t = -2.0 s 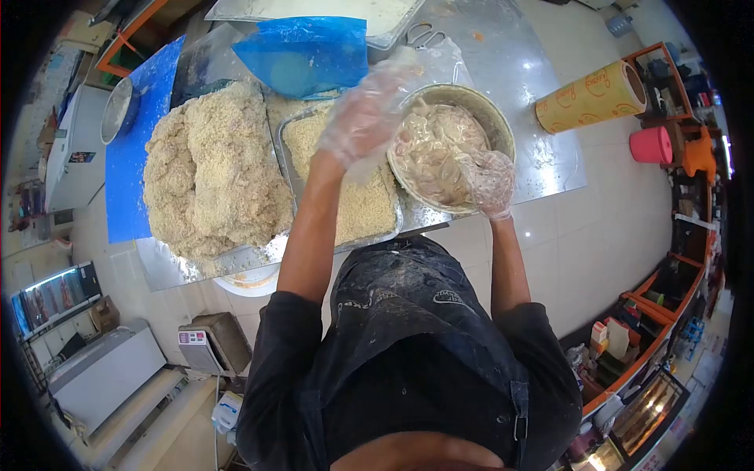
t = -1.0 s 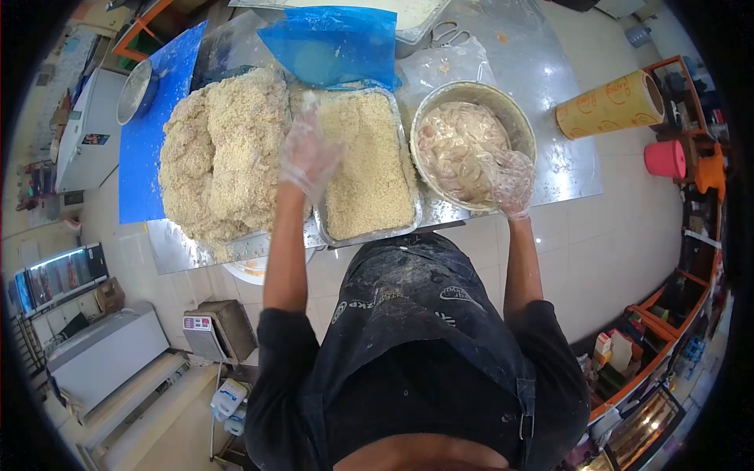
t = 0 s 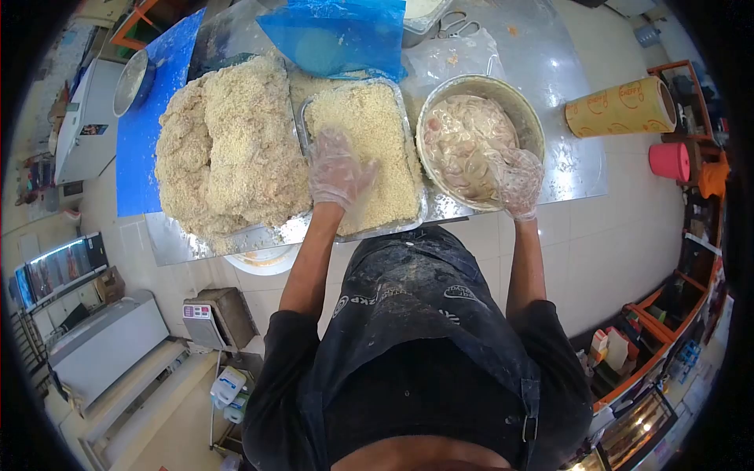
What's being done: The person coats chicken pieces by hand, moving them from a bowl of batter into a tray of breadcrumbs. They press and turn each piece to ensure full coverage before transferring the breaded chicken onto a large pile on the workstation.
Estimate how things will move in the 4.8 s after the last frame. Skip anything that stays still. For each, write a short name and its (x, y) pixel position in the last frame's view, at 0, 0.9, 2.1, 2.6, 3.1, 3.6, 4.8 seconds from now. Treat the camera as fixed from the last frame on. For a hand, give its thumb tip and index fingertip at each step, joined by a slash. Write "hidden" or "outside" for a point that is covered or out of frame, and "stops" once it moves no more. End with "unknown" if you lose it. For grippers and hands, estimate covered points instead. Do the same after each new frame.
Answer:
chicken piece: (348, 165) (328, 127) (248, 88) hidden hidden hidden hidden
left hand: (375, 161)/(337, 126) (334, 130)/(330, 111) (232, 62)/(220, 51) (170, 111)/(182, 69) (137, 233)/(152, 158) (147, 318)/(159, 246) (182, 336)/(201, 252)
right hand: (495, 170)/(501, 156) (499, 165)/(504, 156) (488, 146)/(489, 120) (430, 116)/(431, 100) (434, 117)/(436, 99) (477, 127)/(477, 105) (504, 137)/(496, 117)

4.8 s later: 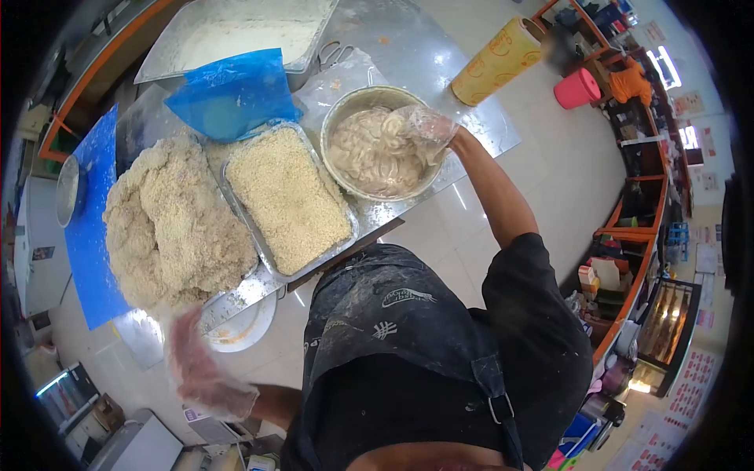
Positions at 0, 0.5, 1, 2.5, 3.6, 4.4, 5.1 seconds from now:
chicken piece: (398, 127) (398, 127) (312, 108) (266, 167) (274, 184) (294, 188) (295, 200)
left hand: (176, 397)/(171, 317) (304, 163)/(286, 153) (322, 251)/(288, 227) (308, 210)/(279, 198) (285, 177)/(280, 173) (319, 223)/(265, 202) (321, 225)/(269, 197)
right hand: (400, 131)/(388, 118) (399, 142)/(389, 119) (310, 123)/(293, 113) (427, 133)/(405, 128) (410, 151)/(403, 133) (402, 162)/(404, 140) (399, 167)/(403, 140)

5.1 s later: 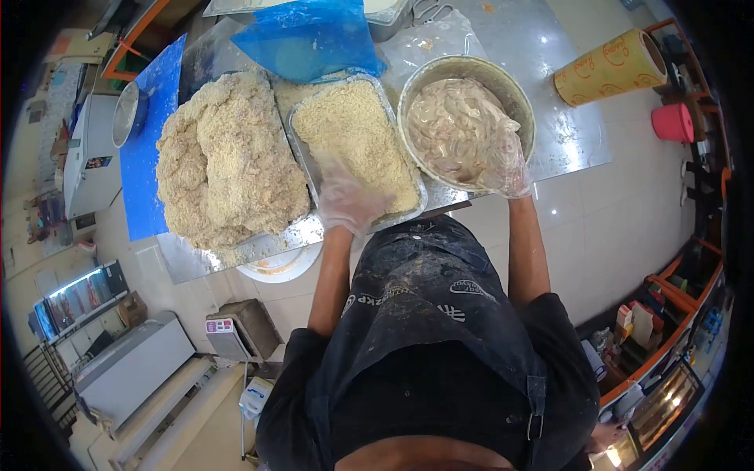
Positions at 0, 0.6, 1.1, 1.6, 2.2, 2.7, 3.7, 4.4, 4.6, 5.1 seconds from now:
chicken piece: (359, 159) (343, 136) (354, 161) (339, 135) (227, 108) stops
left hand: (382, 190)/(332, 151) (366, 150)/(320, 124) (390, 172)/(363, 140) (344, 140)/(337, 120) (198, 117)/(198, 93) (234, 124)/(211, 106) (229, 130)/(230, 124) (229, 116)/(217, 90) (202, 118)/(181, 114) (185, 126)/(166, 118)
right hand: (479, 151)/(490, 122) (480, 151)/(491, 124) (483, 150)/(491, 127) (479, 148)/(490, 124) (481, 146)/(493, 122) (493, 134)/(486, 113) (502, 138)/(498, 119) (496, 139)/(497, 118) (501, 138)/(500, 118) (492, 139)/(494, 117)

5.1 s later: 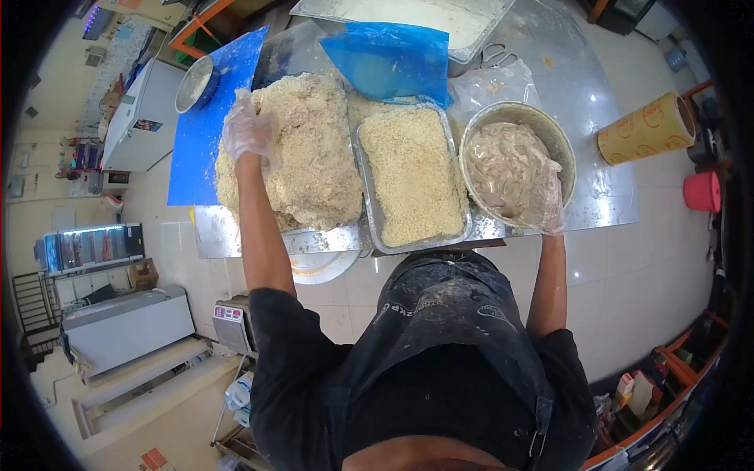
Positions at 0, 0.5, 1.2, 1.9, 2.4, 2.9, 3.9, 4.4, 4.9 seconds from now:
left hand: (262, 108)/(246, 95) (416, 180)/(416, 178) (314, 130)/(291, 99) (525, 257)/(526, 247) (407, 157)/(395, 148) (417, 137)/(398, 109) (445, 149)/(428, 124) (458, 157)/(439, 136) (455, 145)/(434, 124)
right hand: (536, 184)/(540, 165) (549, 178)/(539, 163) (545, 185)/(540, 163) (562, 166)/(534, 148) (515, 143)/(517, 141) (541, 164)/(543, 154) (512, 155)/(515, 151) (531, 143)/(525, 137) (520, 129)/(527, 127)

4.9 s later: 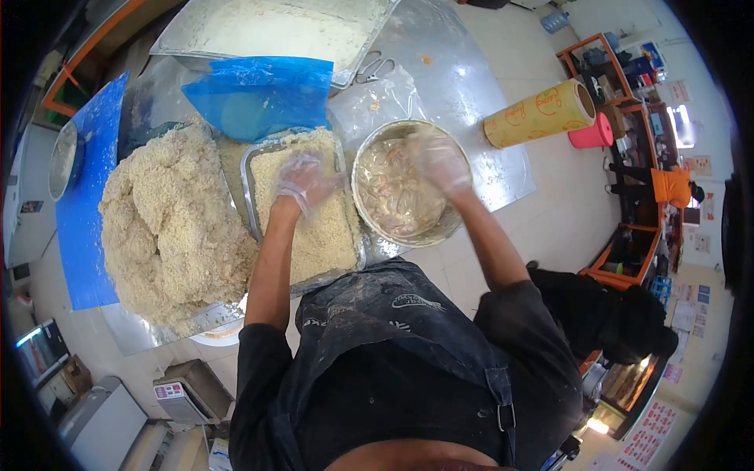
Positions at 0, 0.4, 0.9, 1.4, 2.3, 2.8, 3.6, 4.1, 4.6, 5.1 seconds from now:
chicken piece: (415, 155) (388, 171) (423, 157) (422, 149) (309, 200) (300, 199) (306, 210) (303, 191) (307, 218) (294, 195)
left hand: (344, 177)/(315, 157) (339, 200)/(326, 190) (309, 237)/(295, 214) (347, 249)/(327, 213) (315, 231)/(281, 212) (313, 243)/(268, 223) (334, 261)/(299, 243) (333, 197)/(297, 171) (330, 233)/(313, 201) (306, 209)/(299, 186)
right hand: (410, 147)/(417, 142) (391, 180)/(388, 167) (431, 156)/(435, 146) (416, 160)/(420, 144) (426, 194)/(427, 189) (424, 199)/(428, 195) (426, 196)/(426, 190) stops

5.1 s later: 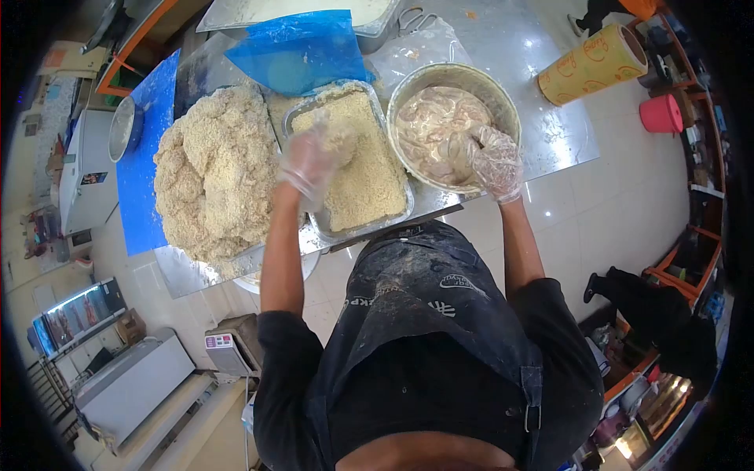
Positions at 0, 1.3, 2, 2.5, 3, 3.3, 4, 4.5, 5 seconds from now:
chicken piece: (336, 141) (342, 157) (319, 119) (231, 127) hidden hidden hidden hidden hidden
left hand: (340, 149)/(336, 129) (367, 163)/(342, 135) (321, 126)/(323, 105) (237, 145)/(219, 117) (234, 184)/(203, 165) (231, 180)/(207, 159) (263, 264)/(265, 205) (276, 242)/(298, 208) (327, 168)/(322, 142)
right hand: (471, 140)/(471, 133) (467, 138)/(468, 133) (471, 138)/(472, 132) (470, 138)/(471, 132) (472, 142)/(471, 128) (425, 131)/(410, 113) (458, 114)/(451, 98) (459, 101)/(460, 92) (475, 133)/(474, 123)

